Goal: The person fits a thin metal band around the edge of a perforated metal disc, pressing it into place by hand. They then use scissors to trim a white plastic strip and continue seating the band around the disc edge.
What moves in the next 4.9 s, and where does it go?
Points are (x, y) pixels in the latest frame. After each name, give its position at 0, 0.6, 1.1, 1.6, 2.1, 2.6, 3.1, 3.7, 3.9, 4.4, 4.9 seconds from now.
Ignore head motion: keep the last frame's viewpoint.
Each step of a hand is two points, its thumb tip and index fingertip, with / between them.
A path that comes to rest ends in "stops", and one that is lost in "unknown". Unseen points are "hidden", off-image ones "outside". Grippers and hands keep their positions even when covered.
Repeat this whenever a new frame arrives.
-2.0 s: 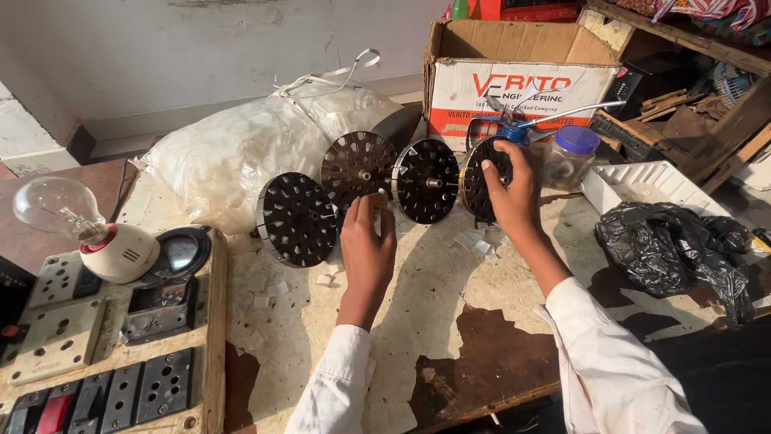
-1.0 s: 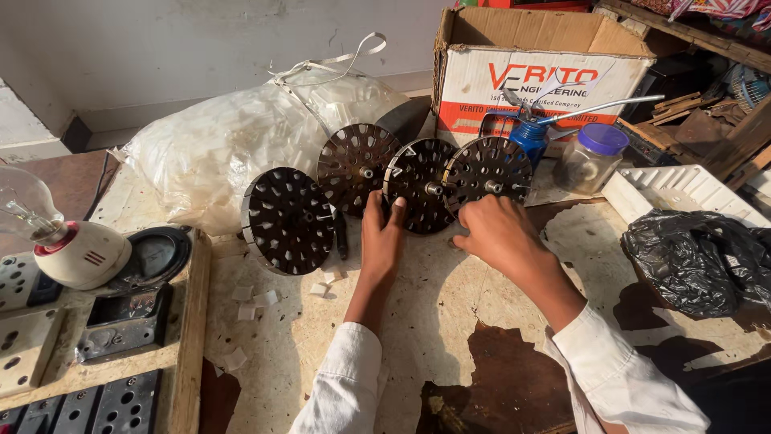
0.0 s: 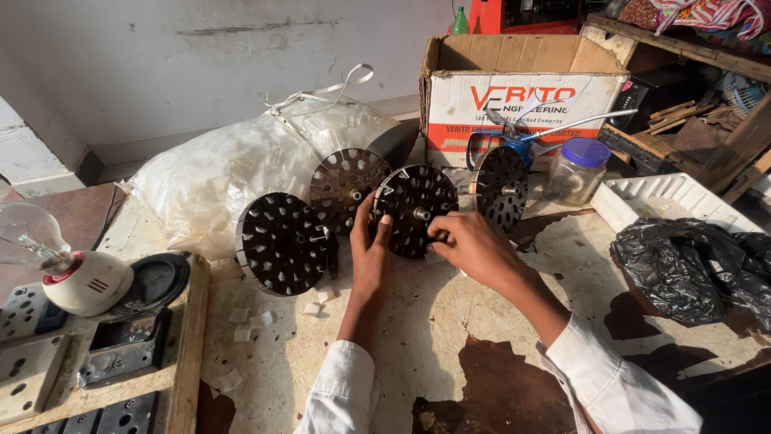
dark perforated metal disc with white inserts: (416, 211) (410, 217) (417, 219) (426, 227) stops
left hand: (388, 214)/(378, 191) (392, 222)/(385, 186) (405, 222)/(396, 187) (394, 207)/(405, 198) (396, 199)/(407, 195) (395, 195)/(407, 198) (397, 193)/(407, 200) (395, 196)/(399, 201) (393, 198)/(398, 203) stops
right hand: (434, 245)/(432, 232) (400, 186)/(403, 172) (406, 185)/(411, 176) (414, 200)/(415, 183) (411, 200)/(416, 185) (413, 196)/(417, 181) (414, 195)/(418, 182) (413, 197)/(418, 182) (417, 201)/(417, 183) stops

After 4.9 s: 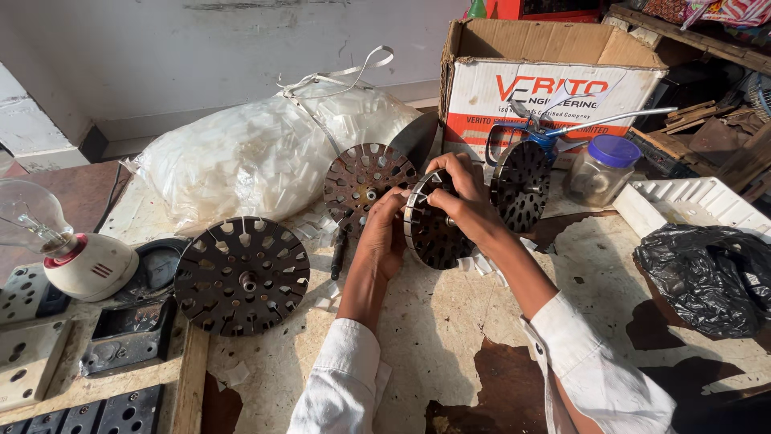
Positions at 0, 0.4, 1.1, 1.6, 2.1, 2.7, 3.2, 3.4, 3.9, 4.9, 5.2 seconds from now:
left hand: (406, 192)/(410, 199) (393, 188)/(414, 195) (392, 201)/(400, 205) (405, 207)/(410, 209) (407, 208)/(415, 209) (407, 205)/(412, 210) stops
right hand: (430, 199)/(432, 178) (428, 198)/(428, 172) (408, 215)/(419, 188) (421, 210)/(432, 189) stops

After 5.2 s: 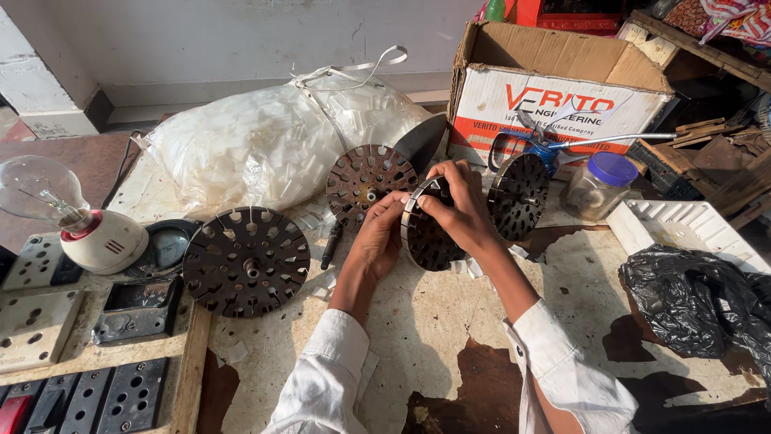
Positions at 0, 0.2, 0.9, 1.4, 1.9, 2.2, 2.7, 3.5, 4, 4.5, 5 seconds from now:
right hand: (421, 202)/(433, 180) (423, 205)/(433, 180) (417, 204)/(431, 181) (418, 203)/(431, 179) (418, 203)/(430, 181) (419, 203)/(431, 180) (430, 204)/(434, 180) (427, 203)/(435, 181) (432, 196)/(449, 177) (437, 201)/(433, 195) (433, 200)/(436, 197)

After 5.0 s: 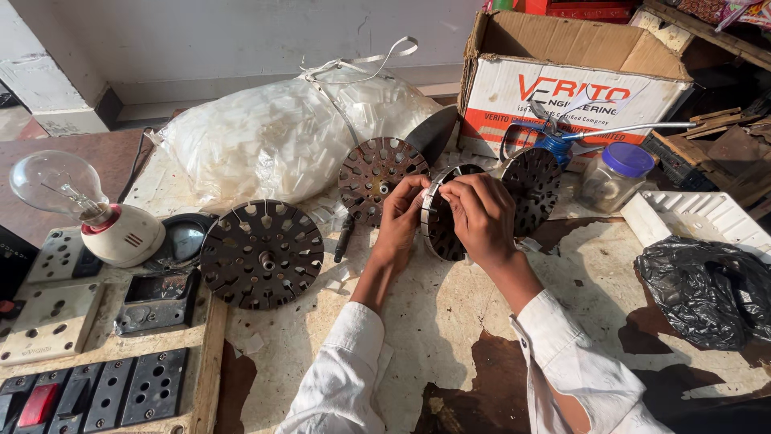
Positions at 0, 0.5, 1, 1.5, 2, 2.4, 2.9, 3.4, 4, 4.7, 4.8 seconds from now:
right hand: (445, 191)/(448, 188) (444, 188)/(448, 189) (445, 193)/(447, 192) (445, 189)/(460, 156) (446, 190)/(442, 172) (439, 189)/(439, 176) stops

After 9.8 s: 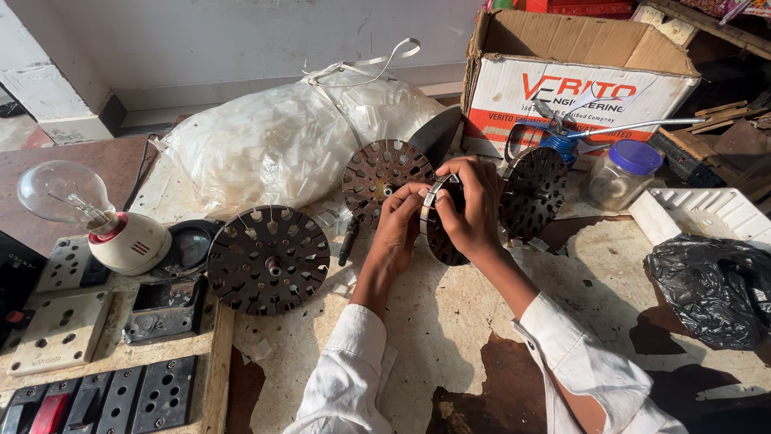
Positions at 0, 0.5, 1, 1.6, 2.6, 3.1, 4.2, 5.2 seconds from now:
left hand: (424, 191)/(430, 192) (423, 192)/(428, 194) (425, 190)/(434, 193) (417, 197)/(419, 203) (416, 201)/(422, 200) (425, 181)/(436, 185) (423, 185)/(433, 190) (426, 180)/(437, 183)
right hand: (438, 193)/(442, 175) (437, 195)/(444, 171) (441, 194)/(448, 168) (434, 203)/(441, 178) (437, 206)/(441, 178) (453, 189)/(442, 170) (438, 189)/(432, 183) (447, 188)/(438, 179)

